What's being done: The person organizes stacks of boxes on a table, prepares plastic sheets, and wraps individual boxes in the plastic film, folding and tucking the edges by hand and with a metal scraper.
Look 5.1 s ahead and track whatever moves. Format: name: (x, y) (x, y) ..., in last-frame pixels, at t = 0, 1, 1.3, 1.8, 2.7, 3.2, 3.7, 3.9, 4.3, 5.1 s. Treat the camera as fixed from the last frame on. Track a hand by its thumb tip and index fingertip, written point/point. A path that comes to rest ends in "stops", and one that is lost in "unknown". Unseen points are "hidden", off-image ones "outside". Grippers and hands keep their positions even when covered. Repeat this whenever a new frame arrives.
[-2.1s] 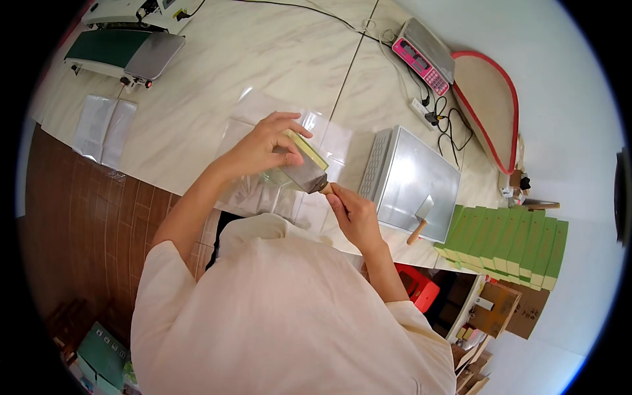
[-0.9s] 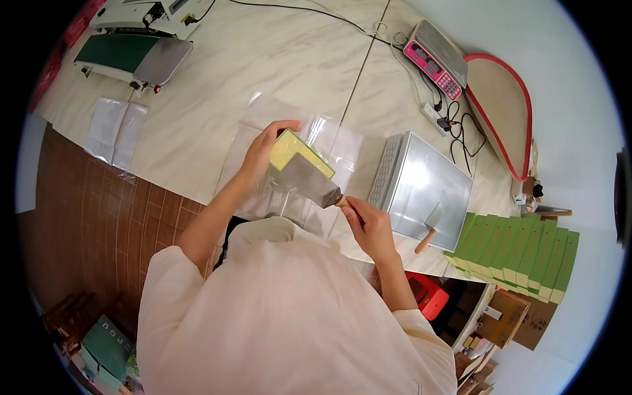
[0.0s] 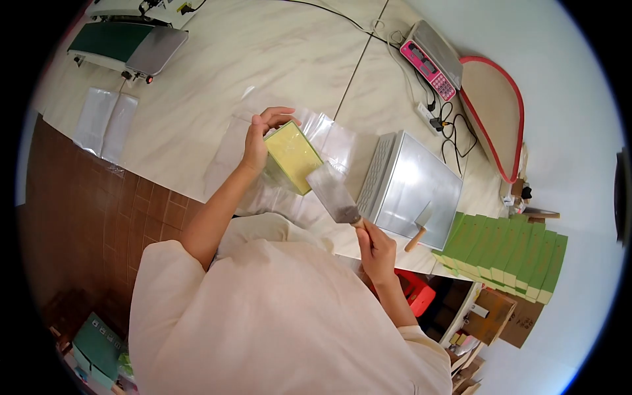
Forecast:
metal scraper with wooden handle: (339, 200) (308, 172) (304, 165) (309, 166) (409, 200) (403, 208) stops
green box with yellow ends: (291, 160) (291, 163) (291, 162) (294, 163) (295, 161) (298, 165) (339, 128) (387, 95) (404, 90) (406, 96)
left hand: (255, 113)/(291, 111) (256, 115)/(292, 114) (254, 116)/(291, 110) (255, 117)/(286, 107) (259, 117)/(288, 110) (271, 131)/(289, 124) (270, 112)/(272, 106) (261, 134)/(263, 125) (258, 135)/(261, 125) (279, 165)/(283, 152)
right hand: (354, 229)/(357, 218) (327, 198)/(331, 189) (323, 192)/(329, 181) (326, 191)/(334, 183) (411, 212)/(405, 215) (326, 200)/(354, 178) (358, 129)/(365, 127) (394, 95)/(410, 99) (402, 86)/(420, 82) (531, 251)/(541, 255)

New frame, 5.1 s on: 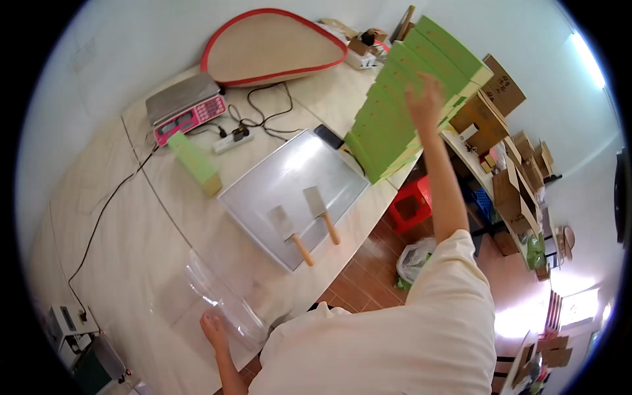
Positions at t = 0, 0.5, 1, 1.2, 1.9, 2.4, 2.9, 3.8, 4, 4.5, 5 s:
green box with yellow ends: (452, 49) (452, 49) (456, 51) (395, 100) (223, 365) (243, 328) (217, 322) (201, 318) (202, 318) (202, 317) (207, 316)
left hand: (215, 318)/(205, 310) (265, 305)/(239, 290) (258, 276)/(242, 270) (276, 236)/(289, 223) (189, 367)/(198, 351) (204, 334)/(186, 322) (217, 350)/(195, 337) (211, 341)/(184, 333) (207, 341)/(183, 334) (199, 342)/(177, 336) (194, 338)/(172, 334)
right hand: (408, 87)/(419, 74) (471, 59)/(495, 67) (464, 67)/(495, 57) (424, 162)/(474, 127) (245, 360)/(211, 343) (243, 335)/(251, 306) (221, 335)/(212, 310) (205, 328)/(191, 306) (207, 328)/(193, 306) (209, 328)/(199, 305) (206, 356)/(190, 333)

